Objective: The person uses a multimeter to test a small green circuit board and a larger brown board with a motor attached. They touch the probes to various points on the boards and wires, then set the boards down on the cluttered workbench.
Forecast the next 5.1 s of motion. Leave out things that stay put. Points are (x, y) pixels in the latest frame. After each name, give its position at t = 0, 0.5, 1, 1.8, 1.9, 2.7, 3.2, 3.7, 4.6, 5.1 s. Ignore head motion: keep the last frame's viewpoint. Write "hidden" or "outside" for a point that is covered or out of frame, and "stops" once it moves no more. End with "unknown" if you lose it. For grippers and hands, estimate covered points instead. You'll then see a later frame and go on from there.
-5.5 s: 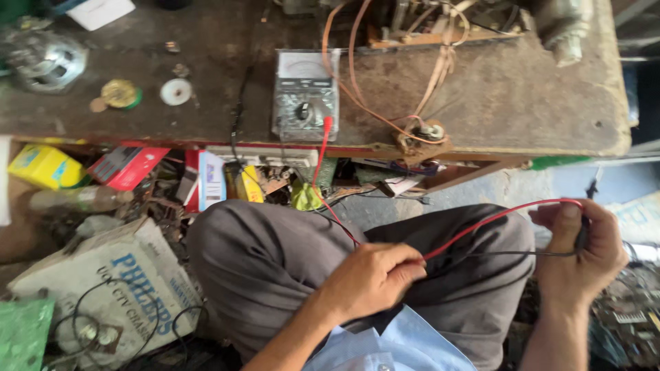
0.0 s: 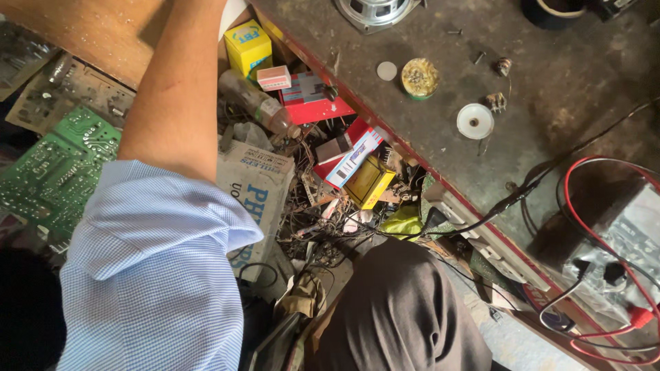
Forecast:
red and black multimeter probe leads: (608, 253) (608, 253) (608, 253) (608, 253) (608, 253) (608, 253) (608, 253) (584, 262) outside outside
small circuit board with white socket and green underside: hidden hidden (237, 66) outside outside outside outside outside outside outside

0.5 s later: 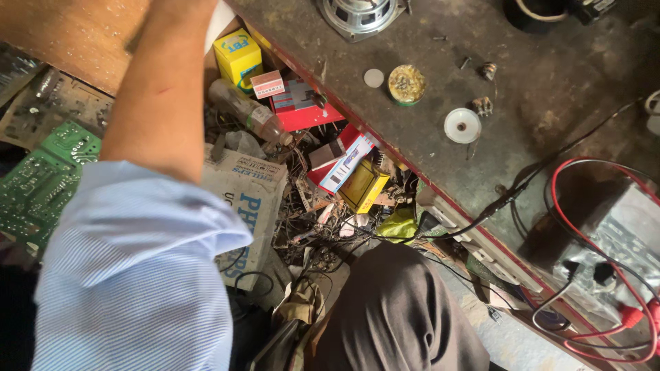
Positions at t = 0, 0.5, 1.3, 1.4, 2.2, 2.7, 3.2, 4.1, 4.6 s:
red and black multimeter probe leads: (608, 253) (608, 253) (608, 253) (608, 253) (608, 253) (608, 253) (577, 262) outside outside
small circuit board with white socket and green underside: hidden (222, 79) outside outside outside outside outside outside outside

